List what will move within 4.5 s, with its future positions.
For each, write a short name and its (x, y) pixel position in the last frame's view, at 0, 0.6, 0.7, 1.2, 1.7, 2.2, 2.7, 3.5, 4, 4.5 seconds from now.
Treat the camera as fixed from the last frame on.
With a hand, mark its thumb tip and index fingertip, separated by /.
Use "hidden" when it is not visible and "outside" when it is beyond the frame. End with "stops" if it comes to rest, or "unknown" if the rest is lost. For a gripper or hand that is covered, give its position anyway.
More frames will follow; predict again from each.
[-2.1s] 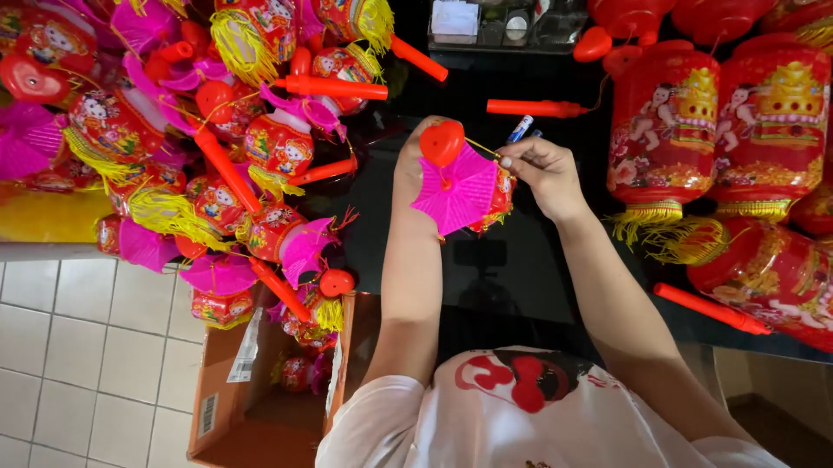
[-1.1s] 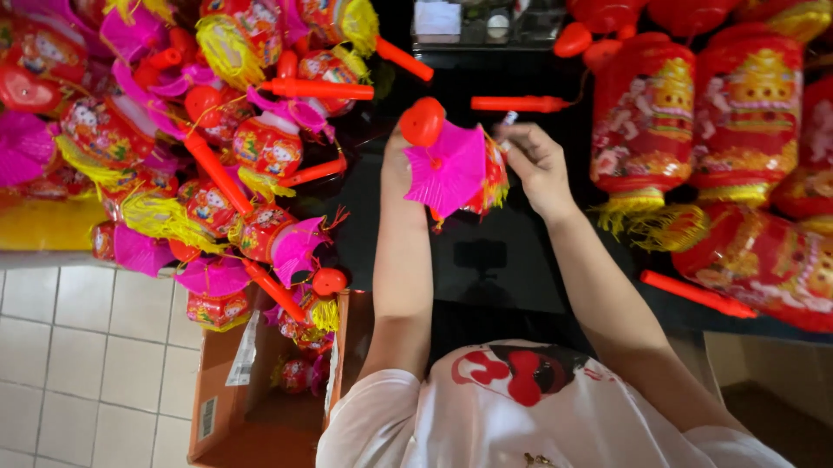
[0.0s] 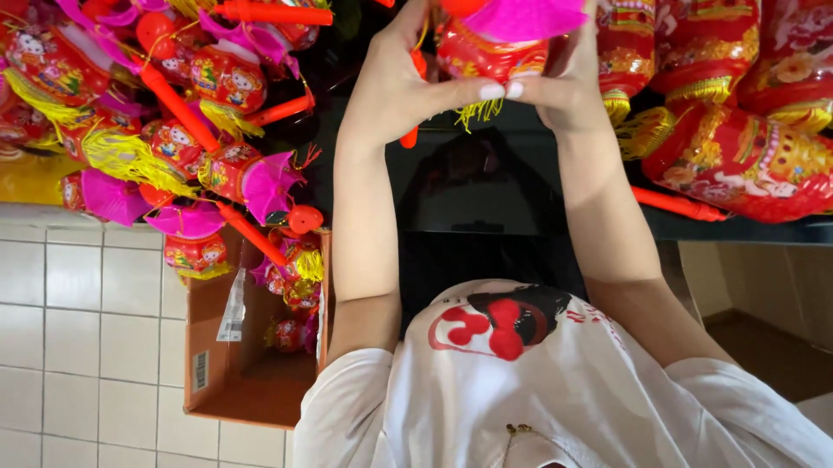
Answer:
small red lantern with pink roof and yellow tassel: (495, 39) (463, 20) (454, 20) (452, 8) (442, 1) (436, 6) (441, 5) (459, 27) (436, 29) (438, 49)
red plastic lantern handle tube: (413, 110) (406, 109) (397, 108) (398, 96) (398, 87) (395, 92) (403, 91) (399, 84) (412, 89) hidden
left hand: (498, 88)/(472, 7) (469, 48)/(439, 5) (462, 40)/(431, 2) (458, 24)/outside (444, 11)/outside (443, 15)/outside (446, 4)/outside (424, 29)/outside (385, 35)/(411, 5) (388, 12)/outside
right hand: (507, 85)/outside (477, 89)/(475, 50) (483, 98)/(478, 63) (477, 72)/(456, 64) (480, 87)/(464, 95) (488, 87)/(481, 83) (464, 92)/(446, 87) (479, 92)/(453, 87) (483, 133)/(459, 136) (473, 117)/(446, 115)

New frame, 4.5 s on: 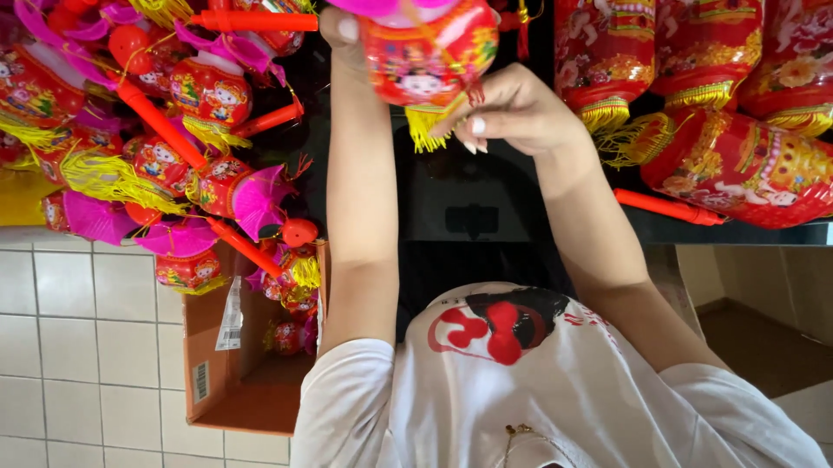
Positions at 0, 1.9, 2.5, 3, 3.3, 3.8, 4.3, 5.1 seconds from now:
small red lantern with pink roof and yellow tassel: (429, 52) hidden (420, 10) (401, 63) (430, 105) (402, 107) (374, 153) (311, 91)
red plastic lantern handle tube: hidden hidden (407, 126) (460, 104) (510, 44) (494, 64) (490, 88) (486, 91)
right hand: (468, 128)/(440, 125) (430, 105)/(428, 51) (429, 141)/(435, 105) (458, 122)/(456, 89) (505, 66)/(501, 26) (490, 90)/(480, 52) (495, 89)/(473, 85) (501, 75)/(477, 110)

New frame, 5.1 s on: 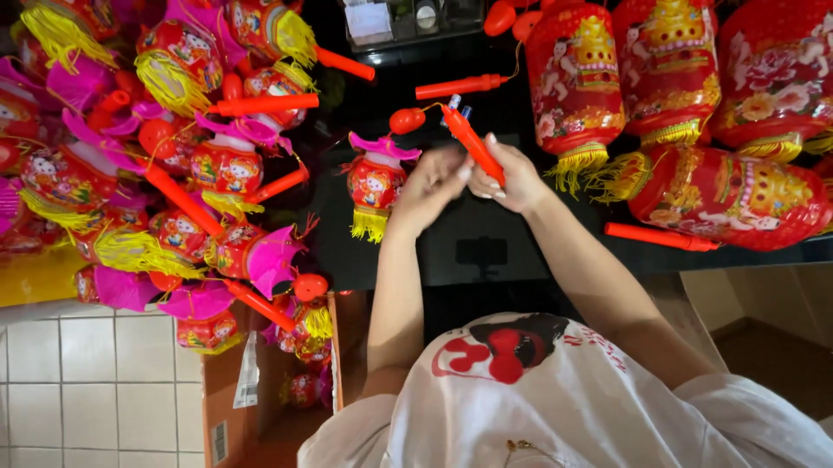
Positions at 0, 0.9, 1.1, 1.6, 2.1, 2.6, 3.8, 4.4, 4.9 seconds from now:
red plastic lantern handle tube: (478, 149) (455, 142) (459, 140) (457, 138) (454, 139) (453, 140) (413, 123) (418, 111) (433, 110)
left hand: (475, 170)/(471, 158) (424, 142)/(424, 120) (427, 143)/(425, 121) (422, 140)/(421, 119) (421, 140)/(421, 118) (418, 138)/(419, 117) (401, 113)/(408, 120) (438, 116)/(412, 118) (445, 121)/(419, 116)
right hand: (490, 135)/(471, 166) (476, 147)/(464, 137) (475, 148)/(471, 129) (478, 146)/(479, 127) (486, 137)/(472, 121) (483, 136)/(472, 123) (440, 118)/(459, 90) (445, 128)/(452, 101) (452, 126)/(450, 101)

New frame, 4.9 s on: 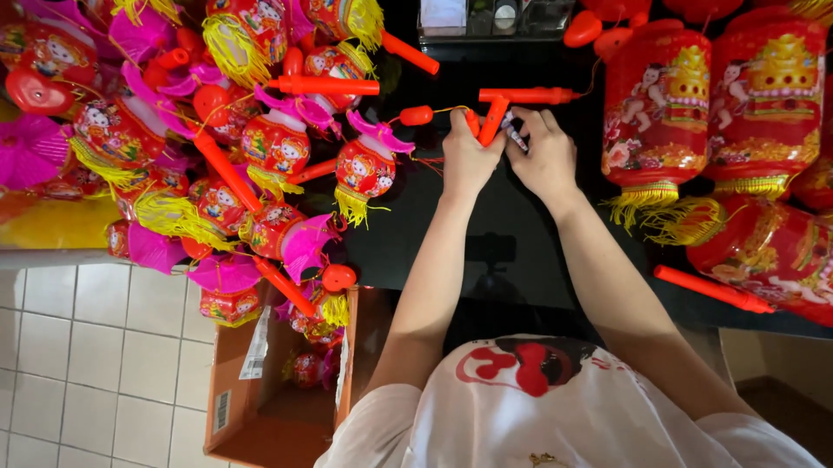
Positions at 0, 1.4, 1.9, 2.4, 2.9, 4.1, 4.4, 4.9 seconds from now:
left hand: (503, 134)/(476, 124) (509, 148)/(479, 135) stops
right hand: (511, 140)/(514, 114) (520, 121)/(539, 120) (524, 119)/(535, 112) stops

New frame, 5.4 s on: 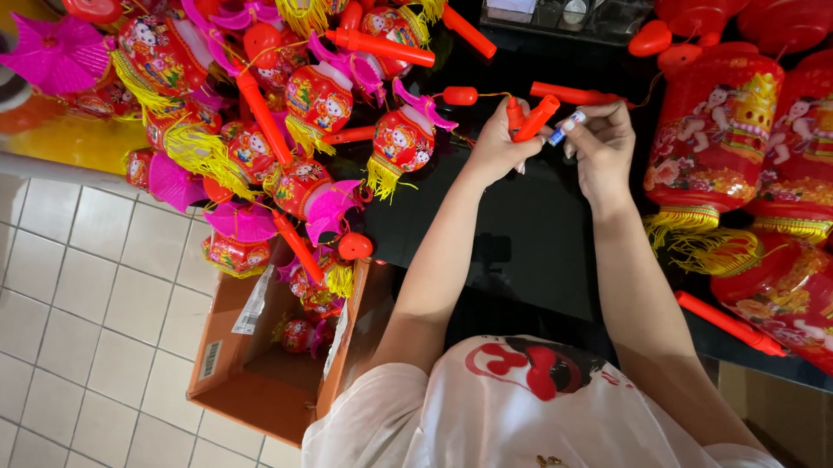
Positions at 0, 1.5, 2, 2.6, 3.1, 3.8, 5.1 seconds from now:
red plastic lantern handle tube: (536, 118) (540, 135) (510, 121) (485, 117) (500, 118) (526, 125) (525, 130)
blue and white AA battery: (564, 130) (589, 117) hidden hidden hidden hidden hidden
blue and white AA battery: hidden hidden hidden (518, 125) (571, 90) (570, 96) (558, 114)
left hand: (542, 141)/(529, 120) (563, 159)/(537, 133) (531, 132)/(524, 121) (458, 99)/(501, 108) (486, 92)/(516, 121) (521, 102)/(526, 111) (517, 102)/(520, 117)
right hand: (568, 118)/(587, 112) (598, 117)/(620, 116) (573, 121)/(582, 105) (516, 133)/(527, 107) (573, 99)/(570, 101) (561, 106)/(584, 77) (554, 119)/(571, 101)

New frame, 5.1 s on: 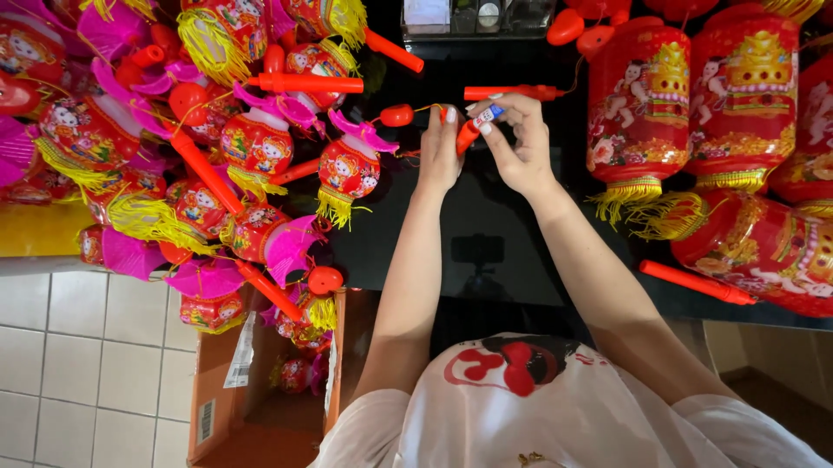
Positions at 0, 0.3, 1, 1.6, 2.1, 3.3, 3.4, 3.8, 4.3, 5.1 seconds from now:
red plastic lantern handle tube: (466, 135) (467, 131) (463, 133) (490, 121) (492, 138) (487, 132) (488, 134) (487, 133) (488, 137) (489, 145)
blue and white AA battery: (487, 117) (488, 112) (475, 121) (519, 95) hidden hidden hidden hidden hidden hidden
left hand: (451, 111)/(460, 123) (451, 111)/(457, 124) (453, 111)/(460, 116) (446, 100)/(448, 94) (473, 114)/(474, 97) (475, 117)/(469, 91) (477, 116)/(472, 90) (474, 121)/(473, 93) (469, 115)/(470, 95) (476, 133)/(470, 110)
right hand: (485, 123)/(496, 102) (486, 120)/(496, 97) (469, 128)/(469, 104) (488, 126)/(489, 107) (482, 142)/(490, 124) (492, 138)/(484, 132) (491, 138)/(485, 129) (492, 140)/(484, 125) (483, 144)/(487, 125) (487, 155)/(485, 142)

